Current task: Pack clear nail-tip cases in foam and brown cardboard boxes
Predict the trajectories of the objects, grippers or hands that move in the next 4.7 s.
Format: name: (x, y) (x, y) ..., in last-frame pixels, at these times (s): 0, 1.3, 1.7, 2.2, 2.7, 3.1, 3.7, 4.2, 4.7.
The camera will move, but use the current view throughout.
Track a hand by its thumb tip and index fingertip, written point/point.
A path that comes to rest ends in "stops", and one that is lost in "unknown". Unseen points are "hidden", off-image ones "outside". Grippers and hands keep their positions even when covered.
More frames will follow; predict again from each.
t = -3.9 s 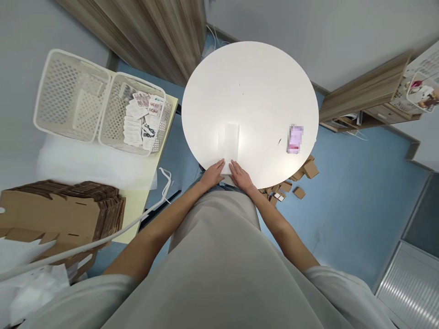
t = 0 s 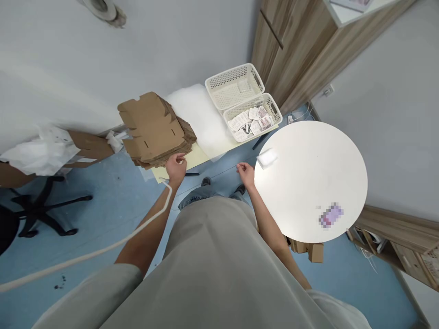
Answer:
brown cardboard folding box: (151, 128) (149, 129) (146, 132) (97, 106) (216, 125) (288, 175) (290, 187) stops
left hand: (184, 160)/(185, 155) (165, 147)/(169, 146) (160, 149)/(169, 150) (92, 122)/(107, 111) (193, 155)/(210, 152) (263, 186)/(276, 193) (270, 196)/(276, 200) (267, 189)/(268, 190) (265, 188)/(268, 191)
right hand: (238, 165)/(237, 165) (171, 160)/(173, 153) (176, 164)/(176, 155) (172, 164)/(173, 153) (244, 167)/(239, 173) (298, 204)/(290, 208) (293, 212)/(290, 217) (297, 195)/(308, 191) (291, 195)/(300, 191)

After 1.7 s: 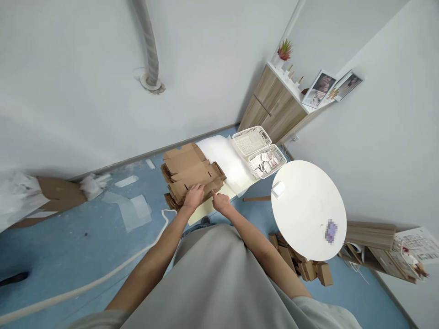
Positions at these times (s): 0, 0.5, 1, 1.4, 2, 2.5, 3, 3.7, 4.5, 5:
brown cardboard folding box: (190, 174) (186, 158) (285, 168) (311, 198) (301, 210) stops
left hand: (204, 188)/(208, 188) (191, 170)/(197, 161) (271, 188)/(284, 185) (294, 209)/(304, 213) (287, 220)/(291, 223) (283, 214)/(283, 215) (282, 213)/(284, 217) unknown
right hand: (215, 200)/(212, 192) (214, 200)/(212, 191) (305, 192)/(292, 198) (323, 218)/(315, 223) (308, 231)/(307, 236) (306, 215)/(312, 211) (302, 217)/(306, 212) (291, 226)/(302, 213) stops

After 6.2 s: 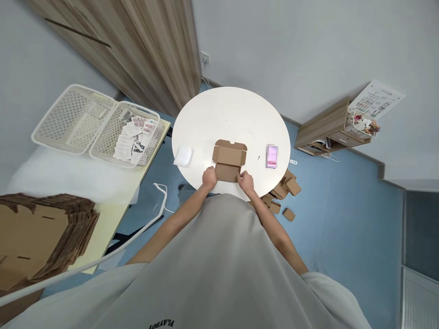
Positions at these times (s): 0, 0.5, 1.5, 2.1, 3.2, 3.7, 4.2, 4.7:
white foam wrap with clear nail-tip case: (183, 156) (183, 156) (186, 156) (216, 171) (233, 176) (233, 176) (233, 176) hidden
brown cardboard folding box: (228, 162) (229, 163) (230, 165) (231, 163) (230, 166) (230, 165) (232, 166) (231, 174)
left hand: (213, 174)/(214, 172) (214, 173)/(214, 173) (187, 160)/(176, 155) (209, 173)/(208, 166) (223, 170)/(222, 166) (224, 157)/(218, 146) (223, 168)/(221, 153) (221, 183)/(223, 174)
right hand: (239, 176)/(240, 177) (239, 177)/(238, 180) (240, 180)/(240, 186) (222, 175)/(226, 162) (236, 173)/(239, 176) (242, 161)/(249, 157) (245, 174)/(245, 164) (238, 187)/(240, 182)

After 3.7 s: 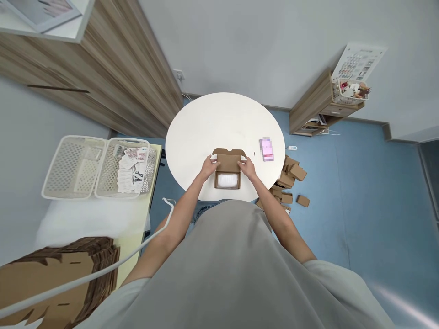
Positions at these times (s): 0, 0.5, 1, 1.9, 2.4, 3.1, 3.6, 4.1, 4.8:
brown cardboard folding box: (228, 168) (231, 169) (232, 176) (233, 177) (234, 179) (233, 178) (234, 189) (239, 206) (293, 191)
left hand: (219, 162)/(211, 153) (221, 173)/(216, 159) (224, 188)/(223, 179) (222, 187)/(224, 185) (223, 180)/(221, 176) (224, 179)/(222, 175) (223, 195)/(221, 191) (230, 211)/(230, 202) (284, 195)/(284, 190)
right hand: (238, 161)/(244, 156) (244, 172)/(241, 164) (241, 187)/(242, 182) (246, 185)/(243, 180) (246, 177)/(245, 174) (246, 177)/(244, 173) (244, 196)/(246, 190) (243, 220)/(249, 217) (306, 200)/(304, 198)

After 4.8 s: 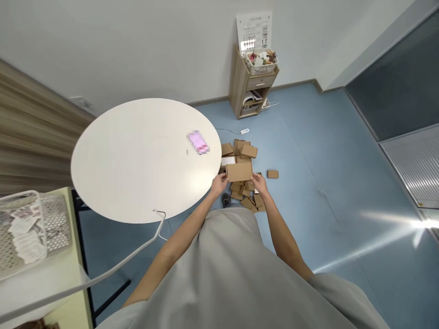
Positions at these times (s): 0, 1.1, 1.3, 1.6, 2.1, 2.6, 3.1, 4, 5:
small card of pink nail tips: (40, 211) (40, 211) (40, 211) (40, 211) (40, 211) (40, 211) (32, 216) (3, 253) (120, 194)
left hand: (228, 179)/(229, 174) (213, 172)/(214, 170) (196, 178)/(197, 177) (147, 198)/(146, 198) (63, 250)/(64, 252) outside (7, 253)/(6, 256) (0, 269)/(30, 256) (97, 201)/(117, 192)
right hand: (249, 175)/(250, 174) (231, 163)/(231, 162) (208, 166)/(211, 164) (159, 184)/(164, 179) (47, 232)/(60, 220) (36, 222)/(29, 214) (36, 220)/(30, 214) outside/(15, 244) (117, 197)/(128, 199)

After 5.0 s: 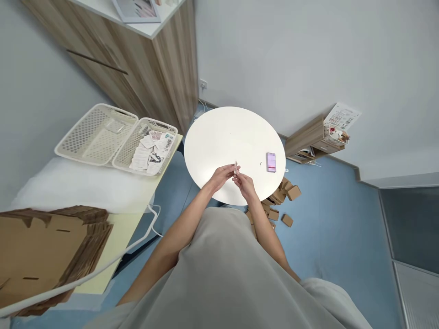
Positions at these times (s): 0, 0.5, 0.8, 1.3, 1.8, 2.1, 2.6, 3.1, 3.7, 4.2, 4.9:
small card of pink nail tips: (237, 168) (263, 166) (261, 173) (258, 174) (256, 174) (254, 162) (247, 153) (241, 147) (240, 148) (241, 151) (245, 157)
left hand: (237, 167)/(239, 167) (258, 165)/(254, 163) (242, 164)/(239, 163) (241, 170)/(239, 169) (240, 171)/(238, 170) (248, 165)/(244, 166) (242, 152)/(240, 156) (237, 144)/(241, 145) (243, 149)/(240, 145) (239, 147)/(236, 147) (248, 158)/(242, 155)
right hand: (237, 170)/(235, 174) (256, 169)/(253, 170) (263, 181)/(261, 182) (258, 176)/(261, 173) (258, 175)/(260, 177) (252, 159)/(252, 163) (249, 151)/(248, 157) (245, 148)/(243, 155) (240, 152)/(241, 157) (248, 152)/(247, 158) (245, 161)/(246, 164)

